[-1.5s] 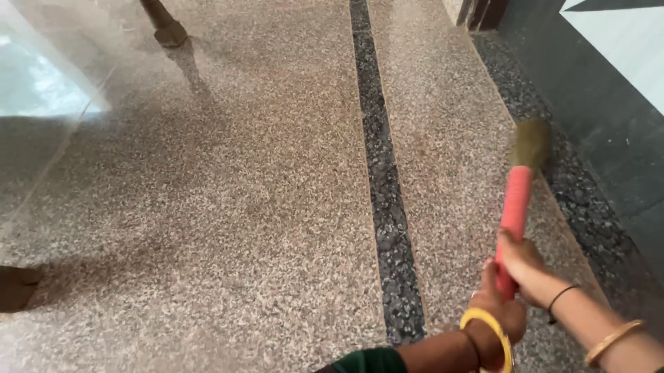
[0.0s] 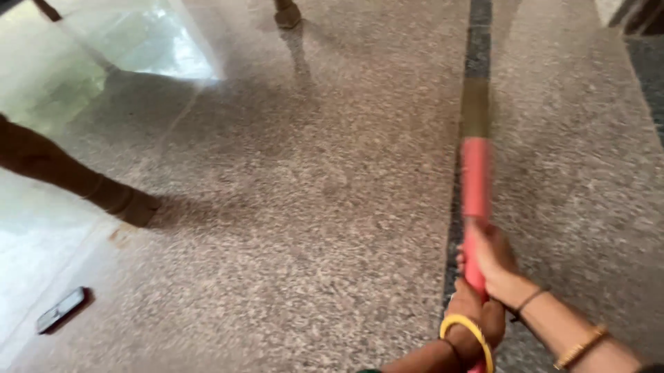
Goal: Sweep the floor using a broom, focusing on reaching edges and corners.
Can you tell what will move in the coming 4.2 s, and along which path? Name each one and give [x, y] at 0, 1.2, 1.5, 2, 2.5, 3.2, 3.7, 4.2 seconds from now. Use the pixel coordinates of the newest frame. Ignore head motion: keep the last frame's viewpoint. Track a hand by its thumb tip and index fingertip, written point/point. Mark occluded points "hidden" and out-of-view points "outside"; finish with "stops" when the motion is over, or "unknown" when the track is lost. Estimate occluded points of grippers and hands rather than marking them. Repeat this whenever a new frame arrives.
grass broom with pink handle: [476, 197] [402, 268] [380, 240] [412, 220] [430, 266] [389, 237] [412, 225] [371, 230]
left hand: [492, 300]/[465, 287] [369, 304]/[370, 269] [365, 276]/[355, 247] [400, 258]/[387, 236] [397, 309]/[402, 269] [365, 282]/[358, 269] [402, 248]/[395, 223] [364, 256]/[368, 228]
right hand: [467, 222]/[465, 237] [397, 275]/[389, 295] [383, 272]/[403, 232] [435, 320]/[419, 289] [475, 287]/[477, 277] [451, 263]/[456, 250] [441, 264]/[447, 247] [453, 293]/[464, 278]

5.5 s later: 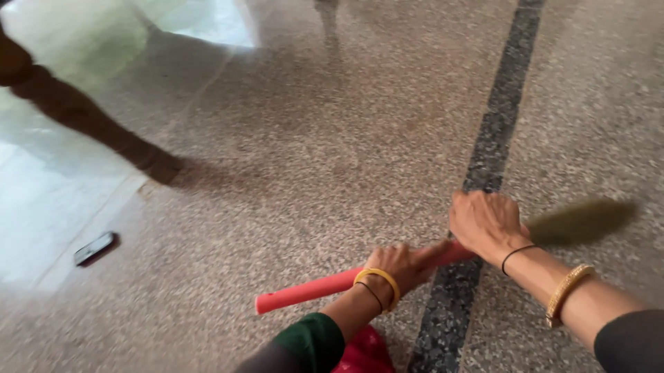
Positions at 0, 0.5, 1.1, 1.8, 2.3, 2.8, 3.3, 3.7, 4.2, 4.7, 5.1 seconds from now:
grass broom with pink handle: [448, 253] [461, 225] [520, 221] [562, 209] [627, 220] [627, 189] [590, 196] [660, 211] outside [591, 159] outside
left hand: [434, 265]/[444, 238] [448, 243]/[455, 216] [499, 246]/[510, 213] [554, 233]/[538, 208] [554, 264]/[550, 239] [521, 255]/[531, 227] [533, 242]/[534, 231] [539, 243]/[542, 228] [531, 242]/[544, 222] stops
right hand: [456, 207]/[464, 207] [532, 215]/[535, 206] [568, 231]/[570, 216] [554, 219]/[557, 250] [617, 211]/[613, 228] [615, 192]/[632, 187] [584, 205]/[603, 187] [648, 217]/outside outside [589, 180]/[613, 151] outside

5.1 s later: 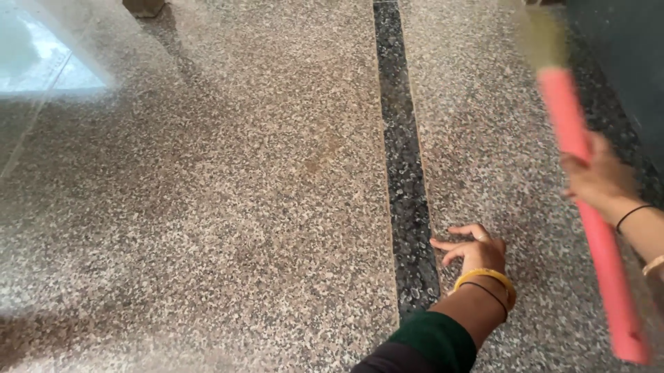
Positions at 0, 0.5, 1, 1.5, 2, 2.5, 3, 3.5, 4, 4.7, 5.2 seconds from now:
grass broom with pink handle: [575, 143] [443, 156] [582, 195] [543, 207] [550, 247] [600, 302] [541, 255] [501, 270] [506, 312] [487, 296] [501, 272]
left hand: [475, 262]/[475, 230] [439, 286]/[466, 234] [445, 280]/[466, 235] [471, 258]/[460, 231] [463, 264]/[466, 231] [461, 258]/[468, 227] [482, 251]/[473, 234] [505, 302]/[493, 256] [513, 337]/[492, 305] [498, 316]/[481, 279] [497, 291]/[488, 256]
right hand: [562, 157]/[581, 134] [457, 182]/[459, 145] [562, 202]/[580, 179] [537, 242]/[548, 234] [543, 282]/[541, 291] [558, 315]/[550, 325] [526, 275]/[514, 286] [523, 300]/[515, 294] [514, 295]/[521, 285] [504, 309]/[504, 277] [524, 313]/[520, 262]

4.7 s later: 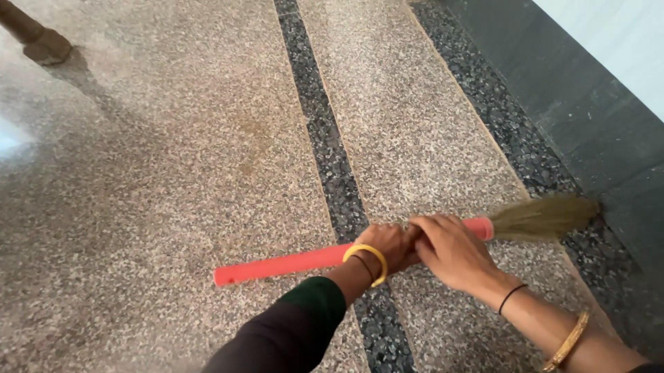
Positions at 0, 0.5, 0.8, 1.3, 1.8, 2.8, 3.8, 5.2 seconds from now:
grass broom with pink handle: [415, 241] [421, 218] [424, 206] [447, 243] [484, 250] [471, 284] [477, 283] [449, 254]
left hand: [425, 254]/[409, 229] [420, 234]/[410, 208] [417, 220]/[415, 196] [437, 252]/[445, 228] [485, 265]/[494, 237] [469, 307]/[469, 278] [478, 304]/[461, 275] [424, 266]/[449, 239]
right hand: [423, 244]/[418, 219] [440, 243]/[429, 204] [462, 224]/[451, 199] [485, 281]/[480, 241] [518, 352]/[526, 311] outside/[510, 372] outside/[512, 363] outside

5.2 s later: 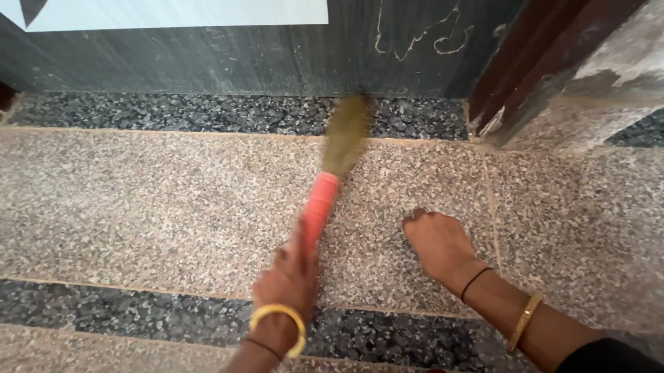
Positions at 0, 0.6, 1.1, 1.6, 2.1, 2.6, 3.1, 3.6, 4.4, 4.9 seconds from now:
grass broom with pink handle: [309, 230] [295, 232] [270, 226] [301, 236] [233, 238] [244, 231] [329, 250] [397, 257] [486, 285] [564, 270]
left hand: [310, 259]/[296, 223] [308, 252]/[291, 216] [284, 243]/[260, 210] [307, 260]/[300, 210] [238, 261]/[222, 229] [259, 243]/[232, 215] [335, 279]/[328, 234] [399, 273]/[398, 232] [487, 299]/[480, 286] [565, 315]/[551, 303]
right hand: [433, 243]/[421, 235] [428, 237]/[407, 216] [440, 232]/[410, 215] [422, 239]/[401, 216] [411, 235]/[394, 214] [412, 234]/[399, 217] [422, 257]/[417, 229] [448, 276]/[464, 261] [509, 319]/[499, 281] [576, 329]/[564, 288]

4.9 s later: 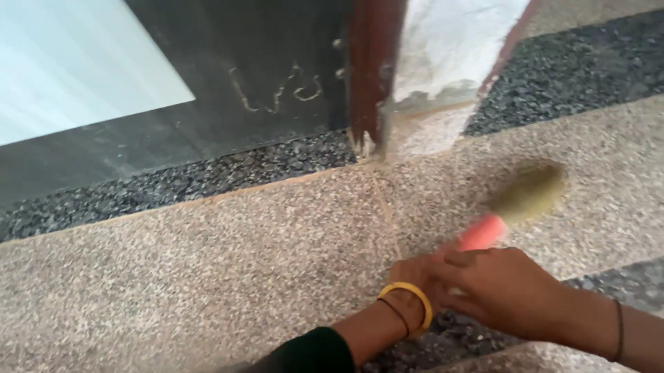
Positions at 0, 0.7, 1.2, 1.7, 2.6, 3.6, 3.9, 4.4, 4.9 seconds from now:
grass broom with pink handle: [451, 255] [474, 223] [525, 213] [537, 206] [590, 195] [522, 175] [635, 181] [576, 177] [642, 172]
left hand: [460, 295]/[451, 287] [483, 233]/[465, 205] [520, 248]/[509, 197] [545, 239]/[512, 202] [494, 284]/[487, 209] [518, 293]/[490, 208] [519, 292]/[489, 209] [564, 278]/[504, 199] [554, 281]/[535, 203]
right hand: [445, 308]/[434, 274] [517, 260]/[520, 268] [521, 203]/[504, 224] [527, 212]/[509, 227] [570, 189]/[570, 203] [535, 181]/[522, 185] [626, 171]/[615, 180] [579, 186]/[568, 200] [616, 191]/[609, 190]

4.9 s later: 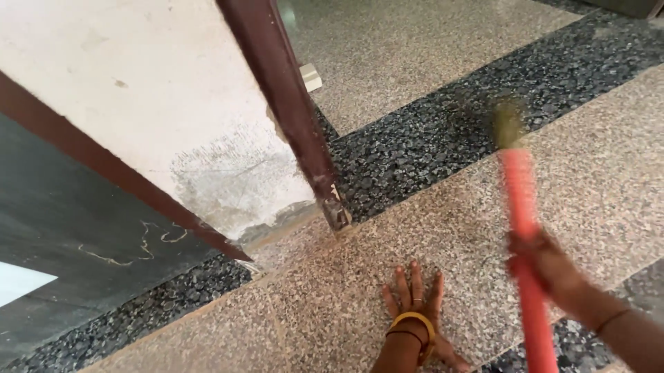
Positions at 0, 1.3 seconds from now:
grass broom with pink handle: [524, 220] [603, 197]
left hand: [463, 368]/[437, 273] [450, 287]/[445, 256]
right hand: [504, 246]/[506, 241] [572, 201]/[573, 206]

